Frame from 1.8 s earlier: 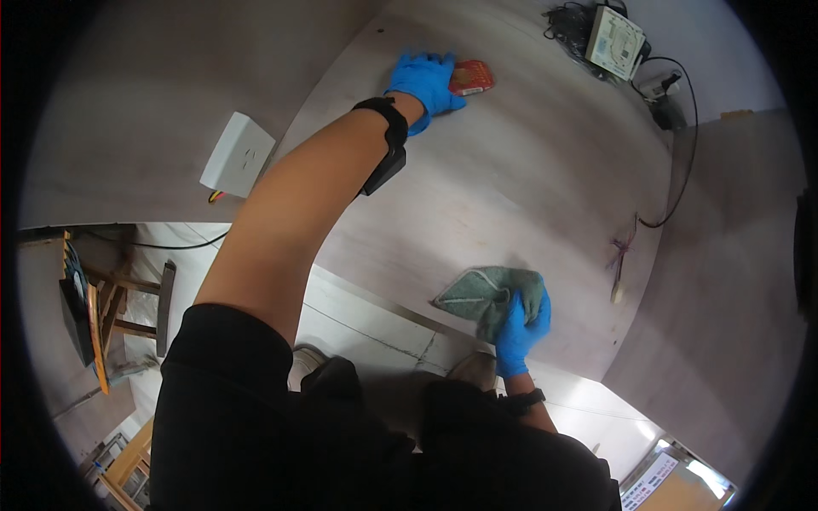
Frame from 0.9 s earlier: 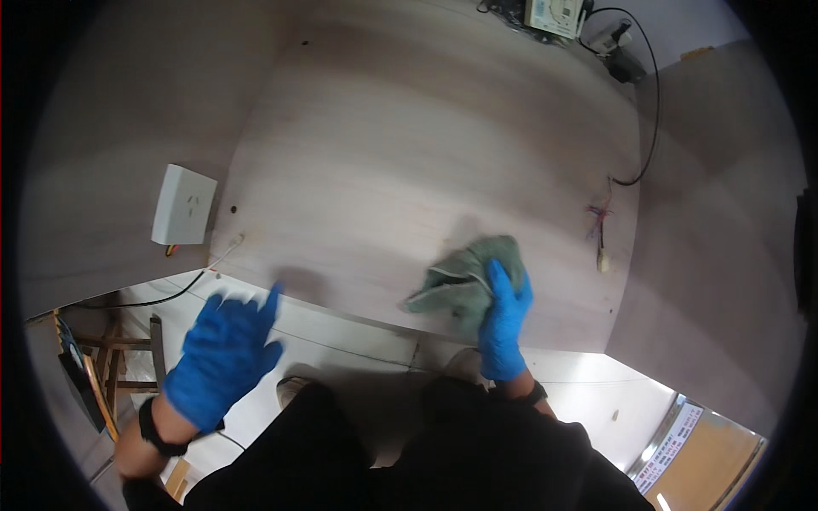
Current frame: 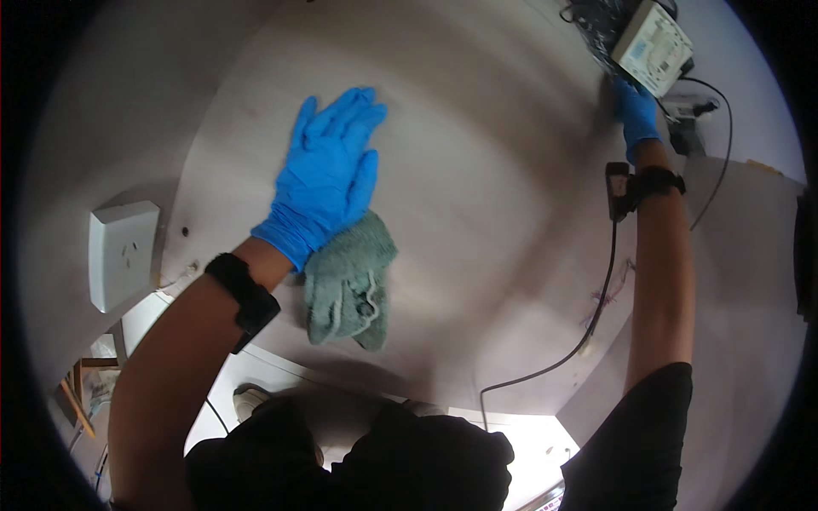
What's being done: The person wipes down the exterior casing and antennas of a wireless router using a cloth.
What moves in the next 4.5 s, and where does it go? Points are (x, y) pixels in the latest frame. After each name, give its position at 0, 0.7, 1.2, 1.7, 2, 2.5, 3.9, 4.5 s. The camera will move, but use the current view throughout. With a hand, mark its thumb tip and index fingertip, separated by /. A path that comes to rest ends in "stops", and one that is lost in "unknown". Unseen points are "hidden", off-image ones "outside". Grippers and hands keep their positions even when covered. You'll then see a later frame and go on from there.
white wireless router: (653, 49) (638, 41) (604, 158) (522, 310) (522, 310) (455, 352) (275, 387) (271, 343)
clear plastic bag of cables: (601, 28) (587, 22) (536, 121) (464, 288) stops
black corded keypad: hidden hidden (651, 99) (564, 311) stops
left hand: (368, 156)/(378, 108) (361, 156)/(386, 115) (361, 148)/(376, 109) (356, 184)/(360, 124) (285, 409)/(303, 383) (251, 416)/(258, 389) (221, 402)/(251, 356) (234, 372)/(256, 327)
right hand: (616, 77)/(619, 74) (597, 78)/(594, 79) (546, 221)/(544, 213) (531, 401)/(526, 379) (529, 365)/(565, 303) (466, 371)/(493, 311) outside/(400, 505) (419, 354)/(439, 341)

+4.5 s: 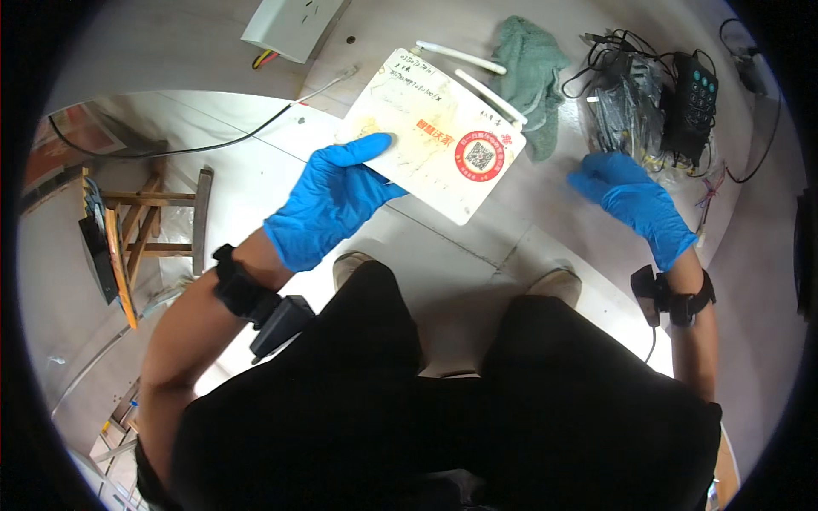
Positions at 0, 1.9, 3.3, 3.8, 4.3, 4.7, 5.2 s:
green cleaning cloth: (530, 79) (612, 176) (525, 187) (577, 141) (557, 142) (550, 208) (527, 188)
white wireless router: (432, 135) (532, 120) (536, 121) (530, 126) (542, 101) (520, 137) (525, 139)
left hand: (393, 139)/(416, 121) (488, 178)/(513, 81) (520, 176)/(564, 86) (521, 165)/(569, 83) (505, 147)/(568, 64) (501, 195)/(498, 82) (516, 200)/(494, 91)
right hand: (573, 179)/(584, 180) (585, 196)/(614, 154) (544, 185)/(538, 151) (563, 156)/(566, 124) (546, 154)/(551, 122) (547, 198)/(544, 173) (537, 204)/(536, 163)

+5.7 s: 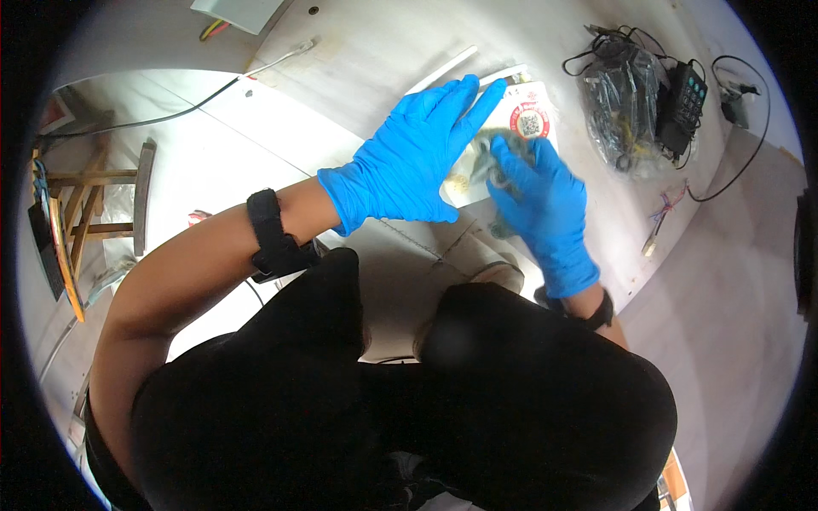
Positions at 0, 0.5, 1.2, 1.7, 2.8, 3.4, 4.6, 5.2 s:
green cleaning cloth: (492, 164) (500, 152) (489, 167) (435, 161) (444, 150) (463, 149) (510, 198) (548, 236)
left hand: (460, 198)/(493, 85) (435, 181)/(516, 94) (428, 195)/(465, 80) (426, 187)/(463, 80) (431, 204)/(463, 77) (434, 199)/(464, 73) (432, 199)/(464, 76) (427, 209)/(436, 73)
right hand: (492, 176)/(493, 137) (495, 171)/(489, 131) (483, 196)/(489, 153) (431, 192)/(436, 146) (451, 172)/(445, 134) (459, 178)/(460, 137) (505, 213)/(507, 170) (563, 208)/(556, 186)

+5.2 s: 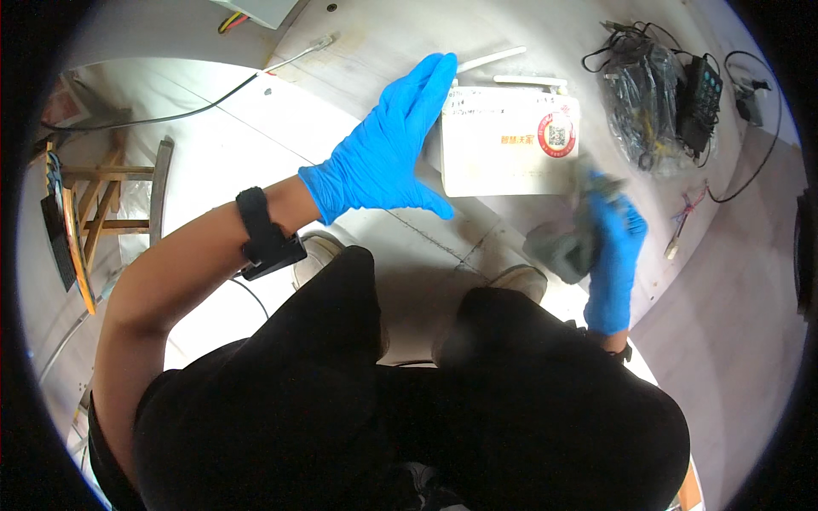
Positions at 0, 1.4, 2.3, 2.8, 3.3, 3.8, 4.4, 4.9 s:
green cleaning cloth: (573, 236) (656, 333) (584, 255) (542, 195) (565, 139) (498, 93) (491, 216) (553, 208)
white wireless router: (510, 141) (652, 247) (536, 150) (468, 97) stops
left hand: (450, 207)/(459, 67) (573, 348)/(791, 197) (483, 217)/(492, 53) (429, 149)/(420, 28) (442, 157)/(467, 28) (446, 149)/(465, 27) (444, 150)/(457, 25) (375, 108)/(364, 36)
right hand: (588, 207)/(580, 185) (629, 273)/(629, 233) (614, 225)/(609, 199) (533, 165)/(534, 134) (559, 123)/(567, 91) (503, 117)/(519, 82) (488, 230)/(480, 191) (566, 183)/(577, 169)

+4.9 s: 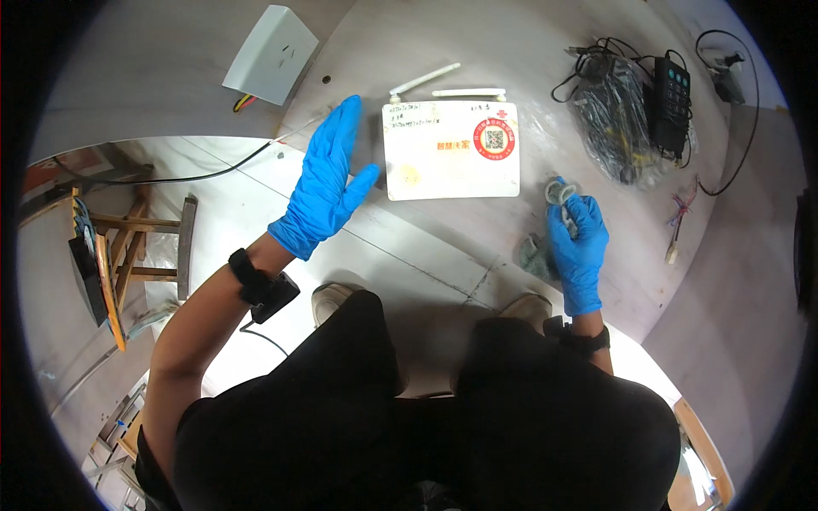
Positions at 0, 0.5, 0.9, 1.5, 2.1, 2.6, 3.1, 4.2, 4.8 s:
green cleaning cloth: (544, 236) (548, 231) (545, 233) (546, 234) (545, 233) (545, 233) (545, 231) (455, 278) (467, 176)
white wireless router: (451, 149) (451, 149) (451, 149) (451, 149) (451, 149) (451, 149) (467, 142) (423, 136) (449, 238)
right hand: (553, 211)/(562, 197) (555, 209)/(564, 195) (555, 210)/(564, 195) (554, 210)/(565, 195) (554, 211)/(565, 192) (555, 212)/(566, 189) (553, 210)/(564, 195) (483, 288)/(481, 257) (466, 209)/(457, 166)

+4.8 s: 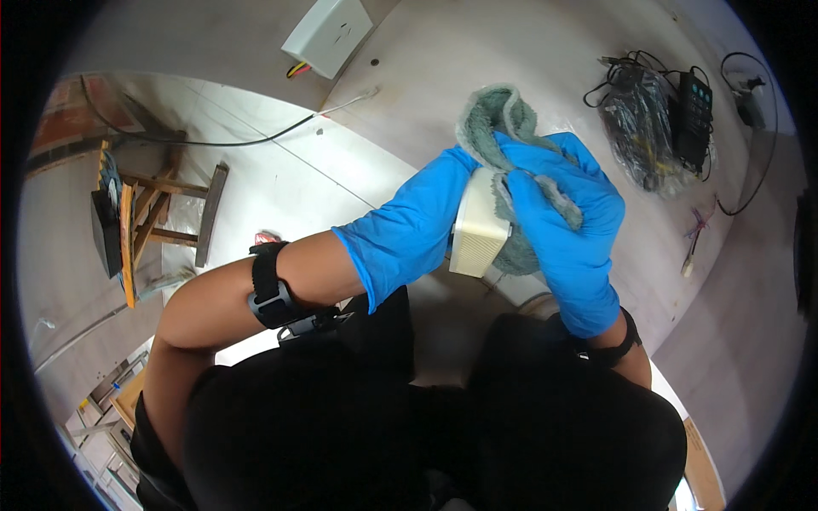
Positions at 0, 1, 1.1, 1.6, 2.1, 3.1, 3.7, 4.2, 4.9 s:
green cleaning cloth: (509, 153) (497, 210) (487, 241) (581, 246) (598, 217) (579, 242) (521, 210) (531, 200) (559, 219)
white wireless router: (483, 217) (489, 192) (484, 174) (485, 134) (516, 194) (463, 175) (466, 177) (463, 176) (470, 193)
left hand: (475, 140)/(507, 148) (501, 171)/(501, 120) (488, 108)/(505, 108) (503, 145)/(450, 76) (514, 257)/(552, 109) (454, 204)/(495, 126) (448, 206)/(495, 137) (447, 207)/(496, 136) (450, 217)/(499, 157)
right hand: (505, 185)/(501, 143) (498, 264)/(477, 241) (489, 276)/(482, 256) (621, 237)/(602, 212) (589, 219)/(588, 183) (588, 175)/(604, 154) (519, 210)/(518, 176) (519, 206)/(521, 165) (531, 185)/(519, 168)

